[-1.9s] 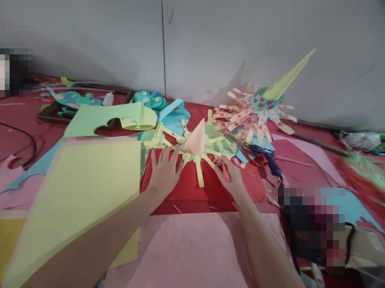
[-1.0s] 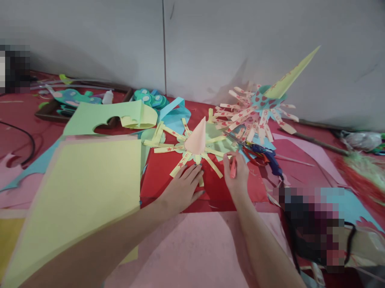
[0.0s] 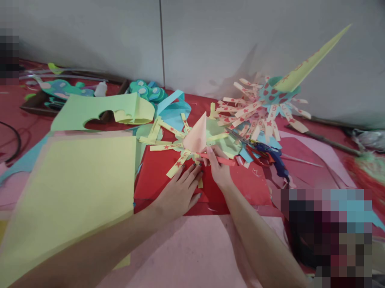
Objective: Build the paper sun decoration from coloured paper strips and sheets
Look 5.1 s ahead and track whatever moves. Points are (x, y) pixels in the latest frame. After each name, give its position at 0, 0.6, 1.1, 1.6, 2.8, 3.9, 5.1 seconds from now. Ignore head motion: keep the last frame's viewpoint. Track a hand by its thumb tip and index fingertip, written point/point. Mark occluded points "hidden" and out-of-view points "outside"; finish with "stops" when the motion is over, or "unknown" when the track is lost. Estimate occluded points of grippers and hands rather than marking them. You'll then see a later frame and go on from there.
left hand: (201, 192)/(202, 174) (204, 195)/(199, 174) (201, 193)/(202, 180) (202, 192)/(200, 175) (201, 192)/(199, 174) (201, 192)/(199, 176) (200, 193)/(200, 183)
right hand: (209, 149)/(204, 155) (206, 150)/(203, 157) (205, 150)/(201, 157) (204, 149)/(210, 156) (203, 152)/(210, 160) (206, 149)/(212, 158) (202, 155)/(212, 165)

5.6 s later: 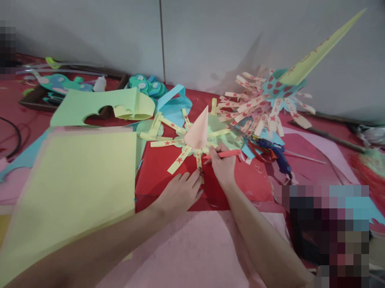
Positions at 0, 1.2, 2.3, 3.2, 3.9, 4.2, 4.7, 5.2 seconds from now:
red marker pen: (224, 154) (221, 166) (222, 166) (220, 166) (221, 167) (222, 167) (222, 167) (219, 167)
right hand: (210, 146)/(218, 158) (208, 157)/(213, 169) (210, 156)/(216, 168) (207, 158)/(213, 170) (209, 157)/(215, 169) (210, 158)/(216, 169) (211, 158)/(217, 170) (205, 159)/(212, 171)

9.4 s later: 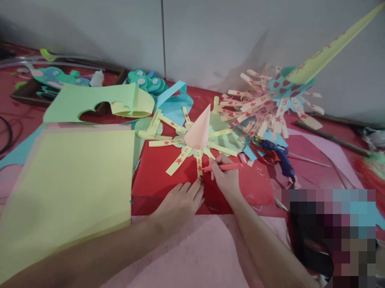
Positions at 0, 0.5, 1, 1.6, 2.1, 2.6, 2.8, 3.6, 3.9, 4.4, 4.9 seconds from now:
red marker pen: (223, 167) (229, 167) (240, 170) (235, 168) (232, 169) (228, 173) (228, 174) (228, 166) (227, 166) stops
left hand: (201, 197)/(203, 186) (197, 196)/(201, 185) (204, 194)/(203, 184) (184, 168)/(184, 171) (192, 182)/(187, 188) (193, 186)/(190, 183) (194, 183)/(190, 182) (194, 176)/(195, 176) (193, 175)/(193, 177) (194, 176)/(198, 173) (194, 175)/(198, 172)
right hand: (210, 157)/(217, 170) (217, 154)/(221, 166) (230, 156)/(226, 158) (229, 158)/(225, 154) (226, 158)/(222, 154) (223, 162)/(217, 156) (221, 163)/(216, 157) (222, 155)/(218, 151) (221, 156)/(218, 151) (221, 156)/(216, 151) (219, 156)/(215, 150)

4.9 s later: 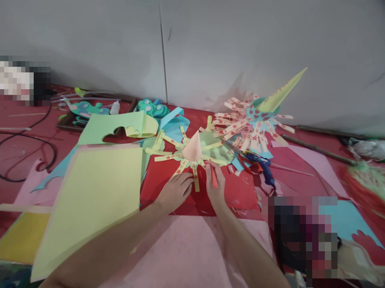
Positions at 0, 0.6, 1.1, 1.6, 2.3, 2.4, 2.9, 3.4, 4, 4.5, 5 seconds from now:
red marker pen: (214, 176) (213, 178) (212, 179) (213, 179) (208, 179) (208, 180) (208, 180) (208, 180) (223, 174) (195, 168) (194, 168)
left hand: (190, 184)/(194, 181) (189, 185)/(193, 185) (188, 185)/(195, 180) (188, 186)/(195, 183) (189, 186)/(195, 184) (189, 185)/(195, 183) (192, 188)/(195, 185) (194, 193)/(200, 185) (193, 191)/(195, 185) (189, 189)/(189, 188) (188, 190)/(188, 190)
right hand: (209, 168)/(206, 163) (207, 170)/(205, 165) (207, 171)/(205, 165) (208, 170)/(206, 164) (205, 176)/(203, 165) (206, 176)/(203, 165) (204, 175)/(203, 166) (204, 175)/(202, 166) (208, 165)/(207, 168) (183, 165)/(186, 170) (183, 165)/(186, 170)

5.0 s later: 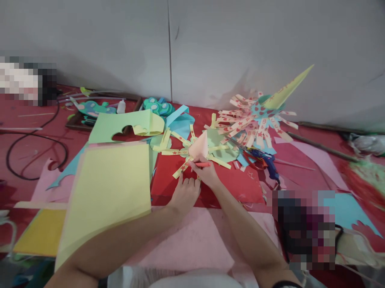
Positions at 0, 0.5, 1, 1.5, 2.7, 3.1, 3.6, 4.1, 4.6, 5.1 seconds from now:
yellow paper sun with pink cone: (198, 152) (198, 152) (201, 149) (203, 144) (198, 151) stops
red marker pen: (202, 164) (234, 160) (243, 169) (261, 172) (221, 157) (220, 158) (218, 159) (220, 158) (218, 159) (222, 158)
left hand: (196, 185)/(195, 186) (197, 180)/(195, 181) (206, 135)/(207, 131) (209, 120)/(209, 117) (205, 182)/(205, 170) (205, 182)/(205, 171) (204, 183)/(205, 173) (204, 182)/(205, 173) (200, 183)/(206, 177) (200, 182)/(206, 176)
right hand: (191, 161)/(194, 166) (222, 149)/(219, 151) (237, 164)/(231, 162) (257, 161)/(252, 158) (210, 151)/(216, 159) (207, 154)/(214, 162) (206, 155)/(212, 163) (208, 154)/(214, 162) (206, 156)/(214, 163) (211, 154)/(217, 161)

